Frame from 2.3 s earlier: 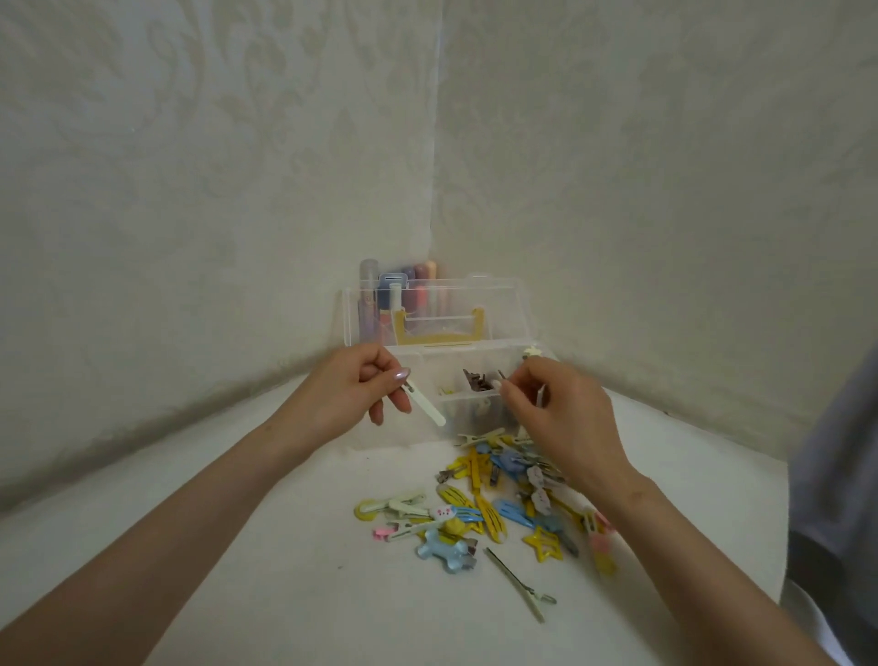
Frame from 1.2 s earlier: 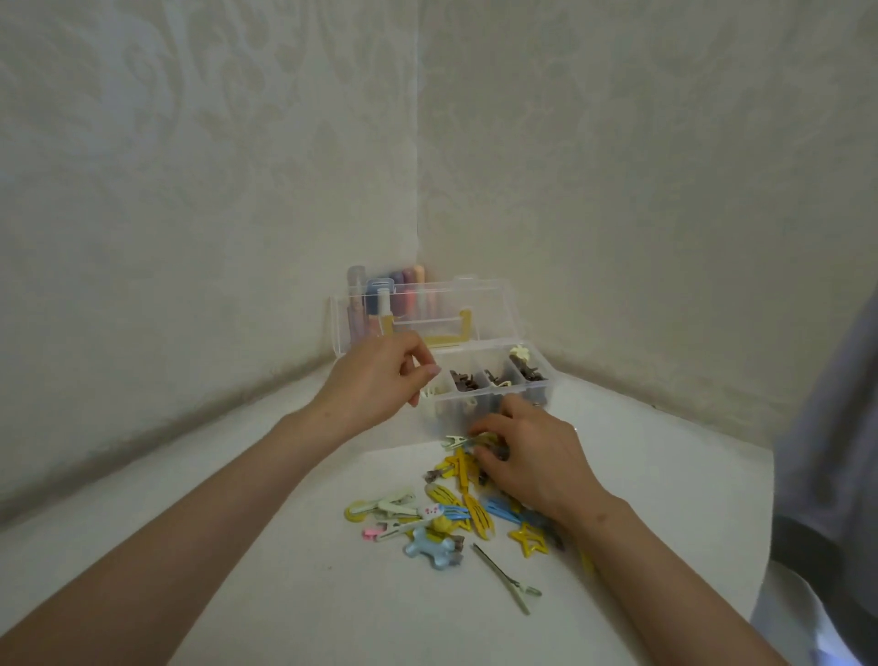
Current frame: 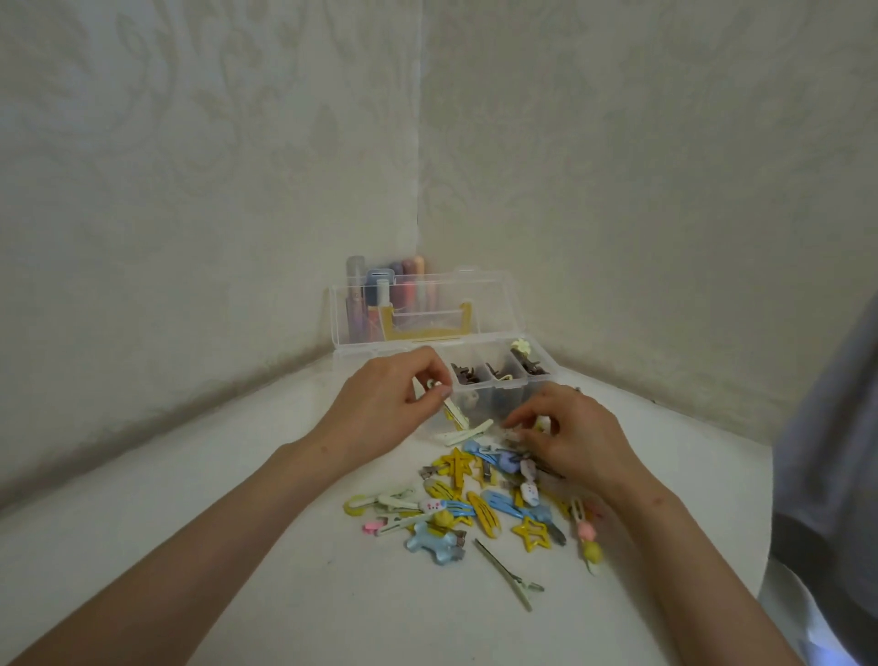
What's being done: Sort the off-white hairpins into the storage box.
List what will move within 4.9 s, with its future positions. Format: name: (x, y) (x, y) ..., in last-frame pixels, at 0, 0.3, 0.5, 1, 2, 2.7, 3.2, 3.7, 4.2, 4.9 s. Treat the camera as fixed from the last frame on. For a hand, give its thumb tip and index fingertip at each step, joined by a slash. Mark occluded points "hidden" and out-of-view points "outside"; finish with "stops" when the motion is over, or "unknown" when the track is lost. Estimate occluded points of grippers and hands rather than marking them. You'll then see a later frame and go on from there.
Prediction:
off-white hair clip with yellow trim: (450, 408) (430, 377) (424, 366) (430, 391) hidden hidden hidden hidden hidden hidden
plain off-white hair clip: hidden hidden hidden (493, 417) (439, 377) (431, 386) hidden hidden hidden hidden
off-white hair clip with yellow beads: hidden hidden hidden hidden (513, 435) (490, 425) (489, 413) (494, 400) (411, 325) (426, 354)
left hand: (450, 387)/(452, 388) (426, 356)/(421, 357) (422, 335)/(421, 339) (440, 341)/(441, 337) (437, 345)/(436, 343) (433, 339)/(425, 346) (470, 383)/(469, 383) (483, 415)/(478, 409) (415, 344)/(403, 342) (441, 351)/(429, 317)
right hand: (513, 430)/(501, 424) (490, 441)/(482, 430) (481, 439)/(480, 436) (492, 407)/(493, 417) (506, 441)/(487, 427) (494, 428)/(490, 415) (499, 408)/(496, 389) (497, 405)/(499, 386) (504, 419)/(500, 413) (503, 427)/(497, 419)

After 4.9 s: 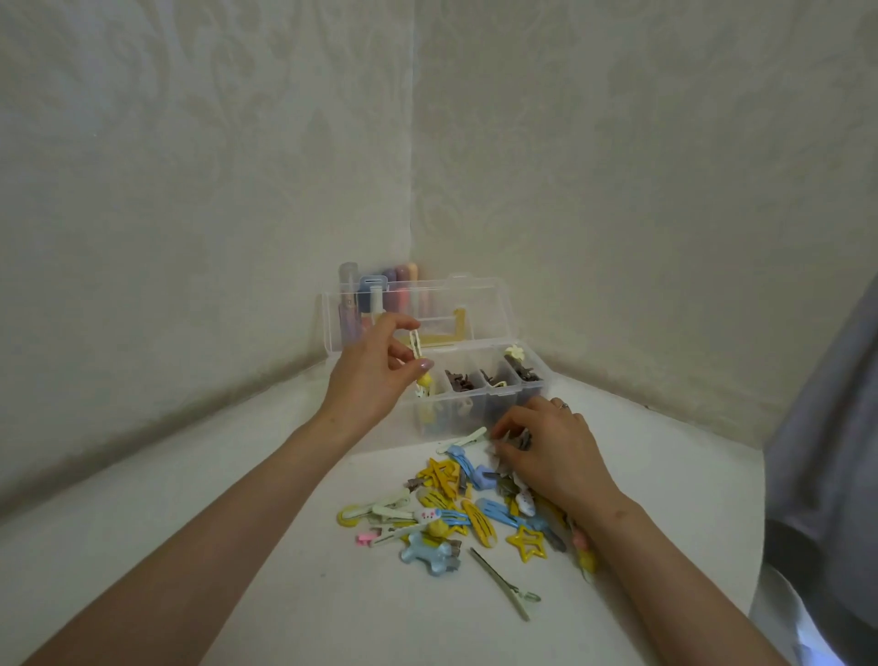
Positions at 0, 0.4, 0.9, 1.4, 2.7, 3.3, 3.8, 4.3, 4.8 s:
off-white hair clip with yellow beads: (420, 361) (426, 383) hidden hidden hidden hidden hidden hidden hidden
plain off-white hair clip: (497, 446) (512, 435) (498, 444) (488, 400) (432, 388) (427, 395) hidden hidden hidden
plain off-white hair clip: (465, 441) (465, 441) (465, 441) (465, 441) (465, 410) (437, 354) (420, 368) (427, 388) hidden
left hand: (434, 358)/(422, 324) (413, 346)/(412, 334) (445, 370)/(448, 365) (472, 402)/(469, 401) (438, 364)/(441, 362) (423, 340)/(419, 341) (415, 332)/(418, 343) (397, 364)/(399, 359) (387, 396)/(391, 390)
right hand: (497, 434)/(491, 426) (488, 438)/(517, 417) (493, 420)/(507, 428) (508, 399)/(507, 399) (482, 420)/(480, 418) (496, 401)/(488, 397) (492, 402)/(486, 404) (482, 414)/(478, 420) (427, 475)/(422, 464)

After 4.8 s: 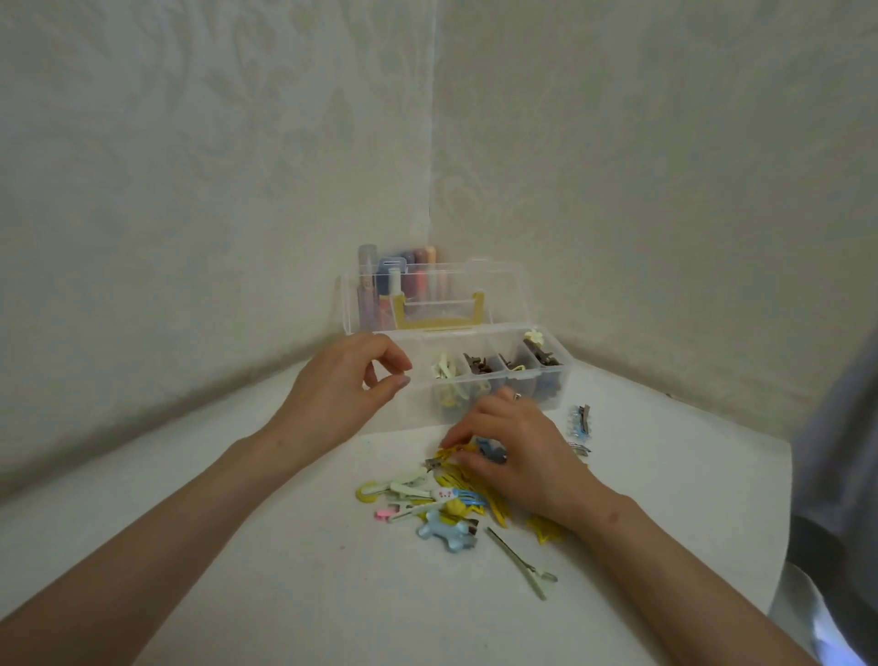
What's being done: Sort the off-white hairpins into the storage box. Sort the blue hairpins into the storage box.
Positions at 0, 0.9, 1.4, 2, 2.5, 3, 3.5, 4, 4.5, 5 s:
off-white hair clip with yellow tip: (388, 485) (443, 406) (422, 366) (414, 366) (428, 329) (441, 369) (441, 369) hidden hidden hidden
off-white hair clip with yellow ball: (424, 508) (424, 508) (424, 508) (443, 484) (451, 429) (474, 403) (494, 375) (465, 347) (450, 367) (450, 367)
long off-white hair clip: hidden hidden (425, 487) (425, 487) (425, 487) (425, 487) (425, 487) (433, 481) (436, 463) (434, 358)
left hand: (406, 376)/(410, 370) (441, 405)/(441, 402) (414, 369)/(409, 360) (401, 353)/(411, 349) (415, 315)/(416, 308) (431, 323)/(432, 319) (440, 458)/(427, 449) (429, 488)/(418, 474) (424, 457)/(420, 456) (416, 348)/(420, 344)
right hand: (445, 455)/(440, 445) (471, 415)/(468, 418) (431, 499)/(427, 468) (421, 496)/(417, 475) (453, 437)/(463, 439) (475, 414)/(478, 416) (493, 380)/(495, 391) (460, 330)/(471, 342) (570, 416)/(563, 416) (581, 435)/(570, 430)

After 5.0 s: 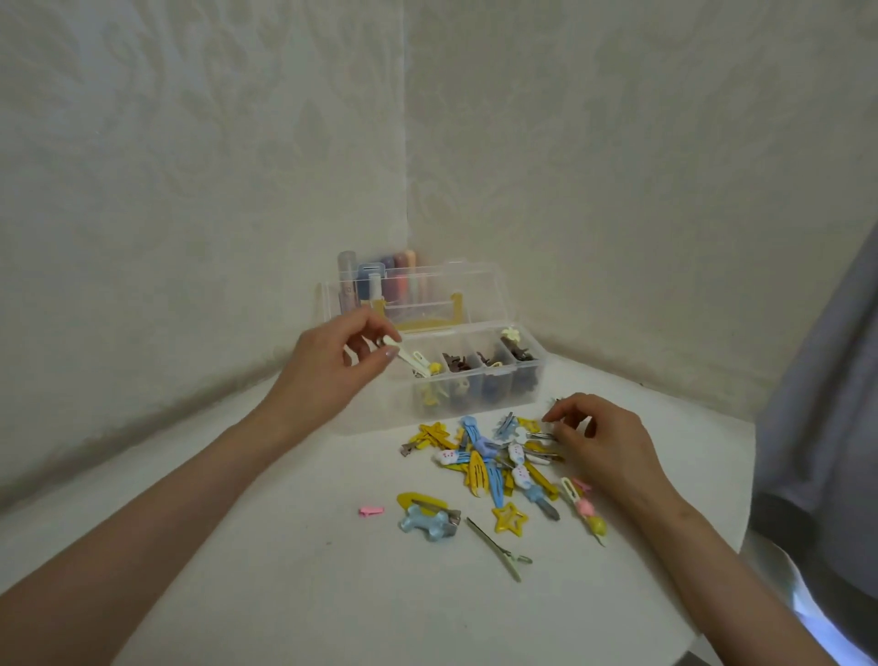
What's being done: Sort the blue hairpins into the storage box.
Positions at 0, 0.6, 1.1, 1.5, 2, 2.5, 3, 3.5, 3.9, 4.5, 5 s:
pale bow hair clip: (519, 466) (519, 466) (519, 466) (519, 467) (530, 447) (508, 428) (501, 437) (442, 367) (389, 338) hidden hidden
left hand: (393, 350)/(396, 345) (416, 338)/(423, 332) (472, 399)/(476, 399) (465, 455)/(469, 444) (450, 468)/(447, 456) (487, 438)/(487, 424) (484, 430)/(489, 433) (431, 358)/(431, 360) (383, 315)/(388, 319) (416, 366)/(419, 368) (479, 435)/(488, 424)
right hand: (556, 426)/(545, 422) (610, 406)/(591, 393) (544, 429)/(531, 418) (516, 457)/(511, 447) (541, 439)/(519, 424) (516, 435)/(519, 429) (515, 443)/(509, 429) (531, 416)/(521, 415) (528, 421)/(519, 424) (526, 425)/(515, 426) (496, 446)/(502, 448)

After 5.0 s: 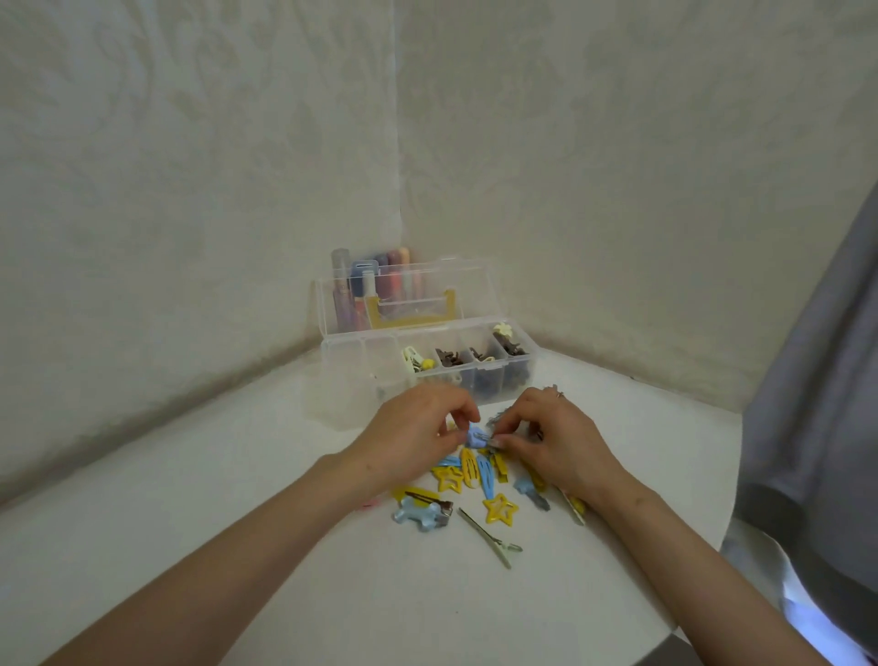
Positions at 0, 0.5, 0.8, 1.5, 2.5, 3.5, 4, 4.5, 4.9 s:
periwinkle blue hair clip: (477, 437) (447, 370) (381, 321) hidden (385, 374) (385, 374) (385, 374) (385, 374) hidden
small light blue hair clip: (500, 419) (500, 419) (503, 421) (491, 413) (385, 330) hidden hidden hidden hidden
light blue and silver alligator clip: hidden hidden hidden hidden hidden (552, 416) (481, 395) (389, 340) (382, 361)
left hand: (471, 428)/(480, 418) (458, 376)/(458, 367) (396, 326)/(387, 324) (441, 364)/(443, 360) (380, 327)/(373, 330) (454, 375)/(460, 377) (478, 396)/(488, 376) (387, 325)/(384, 313) (380, 337)/(379, 337)
right hand: (488, 439)/(494, 441) (520, 412)/(503, 396) (511, 427)/(490, 410) (504, 417)/(502, 413) (530, 397)/(524, 399) (544, 408)/(548, 399) (486, 396)/(491, 395) (511, 382)/(512, 389) (557, 391)/(547, 397)

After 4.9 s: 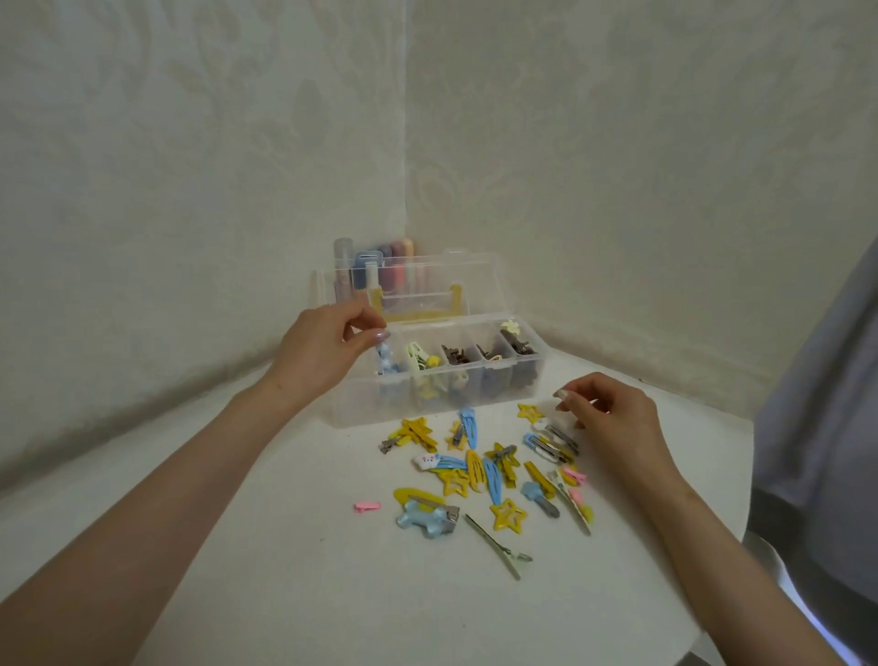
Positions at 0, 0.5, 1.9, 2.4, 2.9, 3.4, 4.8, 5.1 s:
white bow hair clip: (560, 437) (549, 431) (461, 378) (384, 356) hidden hidden hidden hidden
off-white hair clip with pink and yellow beads: (573, 501) (573, 501) (573, 501) (573, 501) (527, 480) (479, 467) (480, 382) (426, 325)
long pale green alligator clip: (497, 547) (497, 547) (497, 547) (497, 547) (497, 544) (469, 468) stops
left hand: (384, 332)/(384, 331) (415, 336)/(417, 336) (449, 361)/(454, 343) (370, 333)/(374, 324) (436, 356)/(435, 350) (479, 475)/(470, 464) (447, 439)/(443, 436) (432, 404)/(430, 408)
right hand: (567, 392)/(557, 398) (546, 432)/(554, 429) (489, 400)/(487, 379) (544, 406)/(540, 401) (523, 435)/(522, 439) (480, 440)/(488, 438) (491, 385)/(481, 364) (441, 330)/(432, 326)

